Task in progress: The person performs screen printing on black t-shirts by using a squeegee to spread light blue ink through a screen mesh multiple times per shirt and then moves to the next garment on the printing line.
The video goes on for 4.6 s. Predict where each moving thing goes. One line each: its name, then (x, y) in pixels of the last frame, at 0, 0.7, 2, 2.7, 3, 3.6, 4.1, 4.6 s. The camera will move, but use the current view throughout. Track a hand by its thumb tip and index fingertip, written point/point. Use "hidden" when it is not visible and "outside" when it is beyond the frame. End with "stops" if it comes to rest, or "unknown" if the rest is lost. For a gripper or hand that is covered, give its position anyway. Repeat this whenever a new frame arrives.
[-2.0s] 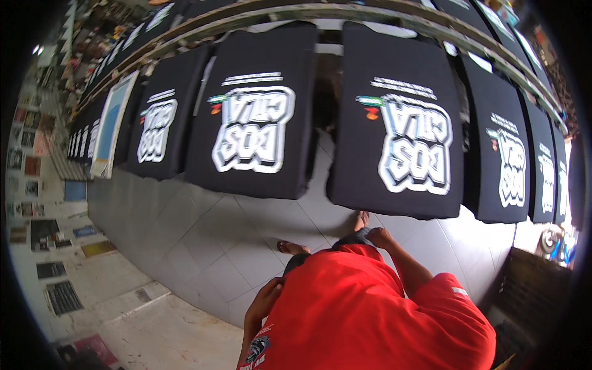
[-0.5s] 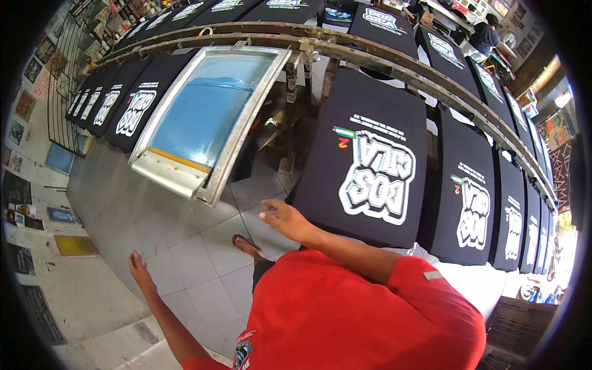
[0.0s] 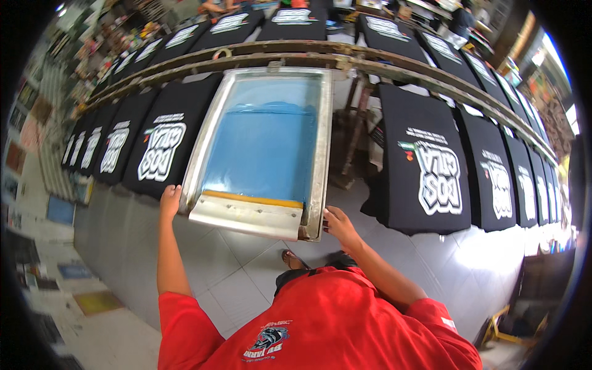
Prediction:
metal screen printing frame with blue ink: (264, 143) (278, 142) (500, 178) (521, 191) (525, 189) (529, 191) (523, 187) (515, 185)
metal squeegee with yellow blade: (248, 215) (263, 233) (503, 230) (523, 235) (527, 232) (529, 230) stops
left hand: (174, 189)/(172, 192) (165, 185)/(172, 188) (459, 175)/(444, 178) (495, 221)/(479, 226) (503, 218)/(489, 223) (511, 220)/(499, 223) (506, 217)/(494, 222) (508, 211)/(500, 223)
right hand: (320, 211)/(319, 208) (343, 215)/(342, 218) (518, 234)/(512, 235) (535, 220)/(528, 224) (536, 218)/(530, 222) stops

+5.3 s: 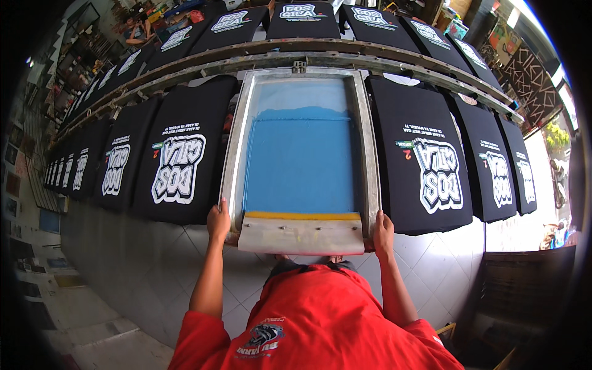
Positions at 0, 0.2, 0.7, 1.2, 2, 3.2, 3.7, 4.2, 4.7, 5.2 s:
metal squeegee with yellow blade: (301, 233) (305, 230) (306, 230) (303, 222) (309, 112) (306, 221) (306, 170) (309, 149) (302, 230) (309, 141)
left hand: (225, 197)/(223, 212) (225, 196)/(224, 205) (230, 214)/(232, 218) (232, 216)/(221, 207) (266, 122)/(266, 112) (251, 225)/(257, 212) (260, 175)/(267, 165) (257, 157)/(259, 146) (255, 234)/(261, 226) (264, 149)/(269, 139)
right hand: (380, 211)/(377, 215) (384, 210)/(383, 209) (352, 253)/(357, 235) (359, 237)/(362, 221) (352, 118)/(351, 110) (361, 229)/(360, 220) (355, 178)/(351, 167) (358, 158)/(363, 152) (358, 238)/(354, 228) (354, 147)/(352, 139)

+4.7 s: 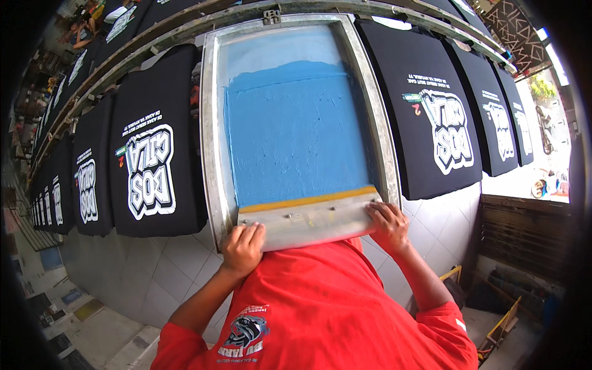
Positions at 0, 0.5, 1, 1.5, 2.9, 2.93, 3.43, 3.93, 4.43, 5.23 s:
metal screen printing frame with blue ink: (294, 120) (294, 120) (294, 120) (294, 120) (152, 165) (151, 164) (148, 153) (154, 150) (156, 156) (156, 156)
metal squeegee with yellow blade: (310, 220) (297, 107) (296, 100) (315, 221) (176, 247) (174, 246) (167, 228) (172, 225) (157, 236) (133, 127)
left hand: (256, 235)/(261, 225) (242, 126)/(245, 113) (233, 124)/(231, 112) (274, 245)/(269, 231) (118, 231)/(126, 235) (117, 230)/(124, 235) (117, 214)/(124, 220) (122, 213)/(127, 217) (139, 254)/(133, 238) (110, 143)/(110, 136)
right hand: (374, 216)/(369, 207) (353, 107)/(350, 97) (363, 104)/(372, 96) (370, 223)/(370, 212) (250, 220)/(257, 227) (244, 219)/(251, 227) (226, 202)/(235, 213) (228, 198)/(239, 202) (192, 255)/(185, 240) (166, 113)/(169, 108)

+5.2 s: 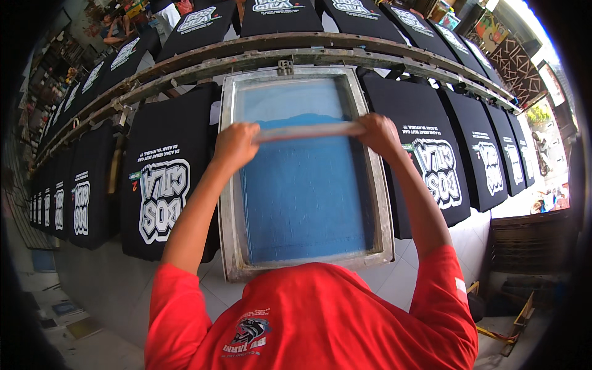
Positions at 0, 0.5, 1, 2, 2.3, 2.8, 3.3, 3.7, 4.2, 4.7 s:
metal squeegee with yellow blade: (307, 132) (304, 167) (311, 218) (300, 140) (312, 158) (311, 259) (302, 143) (311, 150) (316, 253) (312, 246)
left hand: (254, 142)/(255, 134) (252, 179)/(249, 168) (257, 236)/(259, 225) (252, 149)/(254, 139) (255, 176)/(253, 164) (260, 271)/(267, 262) (256, 151)/(256, 143) (255, 166)/(250, 157) (279, 278)/(277, 265) (225, 242)/(225, 245)
right hand: (358, 130)/(360, 126) (356, 172)/(362, 161) (364, 220)/(365, 214) (345, 142)/(345, 131) (364, 163)/(372, 153) (368, 257)/(366, 250) (348, 144)/(347, 134) (364, 153)/(371, 145) (358, 264)/(365, 249) (384, 224)/(384, 227)

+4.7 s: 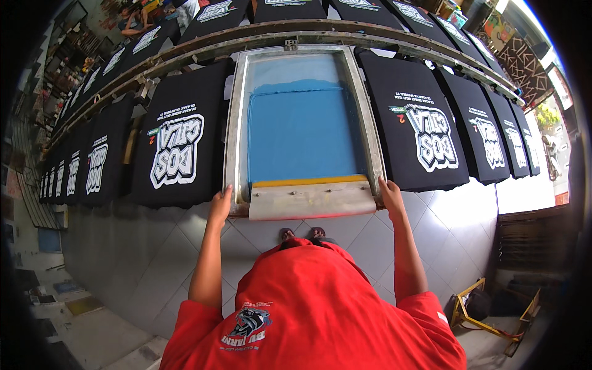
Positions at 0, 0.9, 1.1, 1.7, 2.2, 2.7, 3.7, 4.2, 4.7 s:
metal screen printing frame with blue ink: (301, 126) (195, 140) (184, 143) (185, 136) (189, 137) stops
metal squeegee with yellow blade: (312, 198) (205, 214) (193, 211) (190, 201) (196, 203) (187, 204) (189, 118) (177, 179) (178, 196)
left hand: (229, 185)/(229, 193) (141, 200)/(147, 208) (134, 198)/(140, 206) (135, 187)/(139, 196) (139, 189)/(142, 193) (153, 220)/(153, 204) (157, 130)/(158, 121) (140, 184)/(141, 178) (138, 200)/(140, 190)
right hand: (381, 178)/(382, 186) (268, 194)/(277, 207) (245, 193)/(257, 206) (241, 183)/(252, 198) (243, 182)/(251, 192) (204, 218)/(202, 204) (212, 116)/(211, 108) (196, 181)/(201, 172) (203, 196)/(198, 189)

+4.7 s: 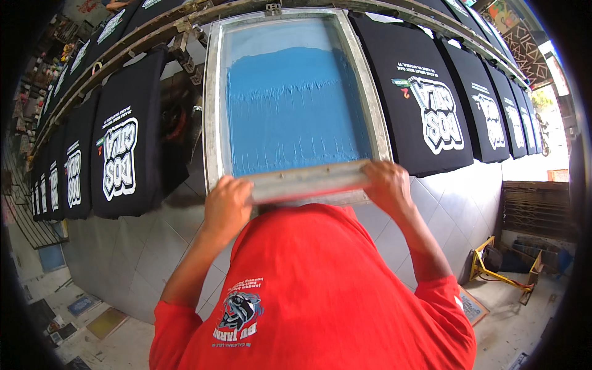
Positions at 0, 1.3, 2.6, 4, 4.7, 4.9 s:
metal screen printing frame with blue ink: (292, 104) (292, 104) (292, 104) (273, 104) (143, 148) (137, 147)
metal squeegee with yellow blade: (308, 182) (311, 183) (300, 103) (299, 197) (153, 229) (145, 226)
left hand: (244, 200)/(250, 184) (245, 198)/(250, 181) (236, 115)/(238, 108) (201, 196)/(195, 203) (100, 223)/(103, 227) (96, 219)/(99, 222)
right hand: (371, 180)/(366, 171) (374, 177)/(372, 170) (357, 98)/(363, 90) (393, 164)/(387, 170) (197, 206)/(209, 208) (182, 200)/(194, 205)

